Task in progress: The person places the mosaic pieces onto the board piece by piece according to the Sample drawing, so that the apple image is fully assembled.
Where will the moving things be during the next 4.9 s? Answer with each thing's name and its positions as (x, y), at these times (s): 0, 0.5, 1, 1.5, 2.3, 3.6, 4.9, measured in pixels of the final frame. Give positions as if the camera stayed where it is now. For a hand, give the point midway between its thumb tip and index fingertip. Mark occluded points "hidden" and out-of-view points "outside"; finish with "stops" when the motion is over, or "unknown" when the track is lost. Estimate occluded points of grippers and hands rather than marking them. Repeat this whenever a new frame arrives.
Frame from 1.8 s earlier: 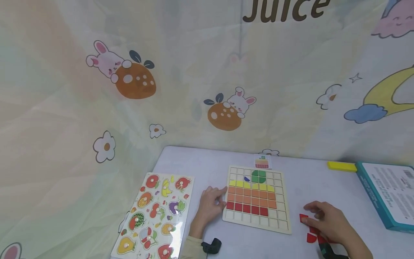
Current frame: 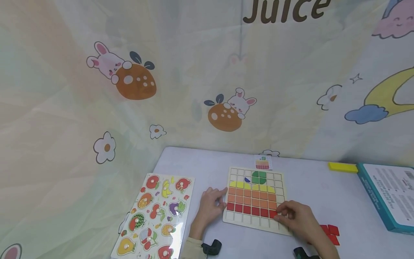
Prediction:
red quarter-circle mosaic tile: hidden hidden hidden hidden hidden (274, 223) (231, 215)
red square mosaic tile: (315, 232) (315, 232) (314, 230) (307, 220) (302, 220) stops
right hand: (278, 216) (308, 220) (316, 236) (306, 219) (308, 228) (274, 224) (233, 218)

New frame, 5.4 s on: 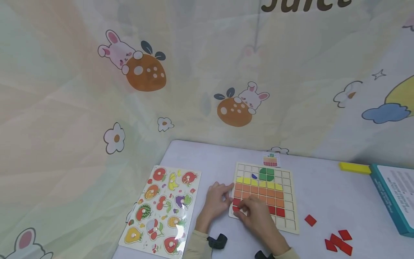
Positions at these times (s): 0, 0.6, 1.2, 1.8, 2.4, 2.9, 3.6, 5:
red square mosaic tile: (336, 240) (336, 240) (336, 240) (322, 237) (292, 215) (248, 211) (244, 212) (244, 212)
right hand: (238, 214) (294, 212) (333, 241) (322, 241) (288, 216) (248, 215) (247, 216) (304, 226)

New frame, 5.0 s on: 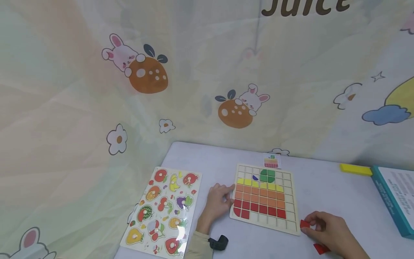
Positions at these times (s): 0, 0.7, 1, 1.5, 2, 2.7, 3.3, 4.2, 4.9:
red square mosaic tile: (305, 225) (256, 214) stops
red square mosaic tile: (333, 242) (333, 242) (333, 242) (333, 242) hidden hidden (289, 214) (262, 217) (263, 218)
right hand: (305, 227) (257, 217) (255, 218) (255, 218) (304, 228) unknown

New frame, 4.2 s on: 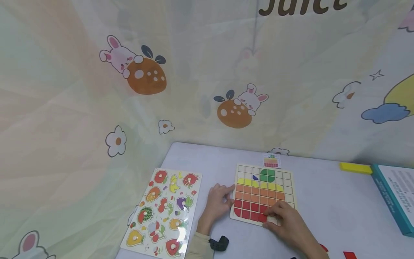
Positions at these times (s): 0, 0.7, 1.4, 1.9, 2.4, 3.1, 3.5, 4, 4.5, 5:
red square mosaic tile: (350, 255) (350, 255) (350, 255) (339, 251) (332, 247) (287, 216) (275, 221) stops

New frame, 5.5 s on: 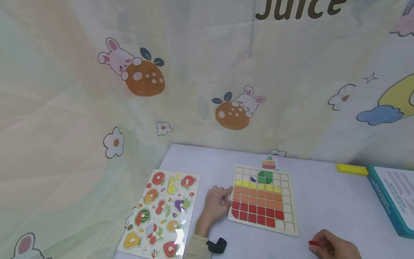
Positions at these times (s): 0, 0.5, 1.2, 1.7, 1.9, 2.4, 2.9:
red quarter-circle mosaic tile: (314, 243) (302, 218) (286, 219) (281, 223) stops
right hand: (314, 248) (305, 222) (286, 221) (282, 226) stops

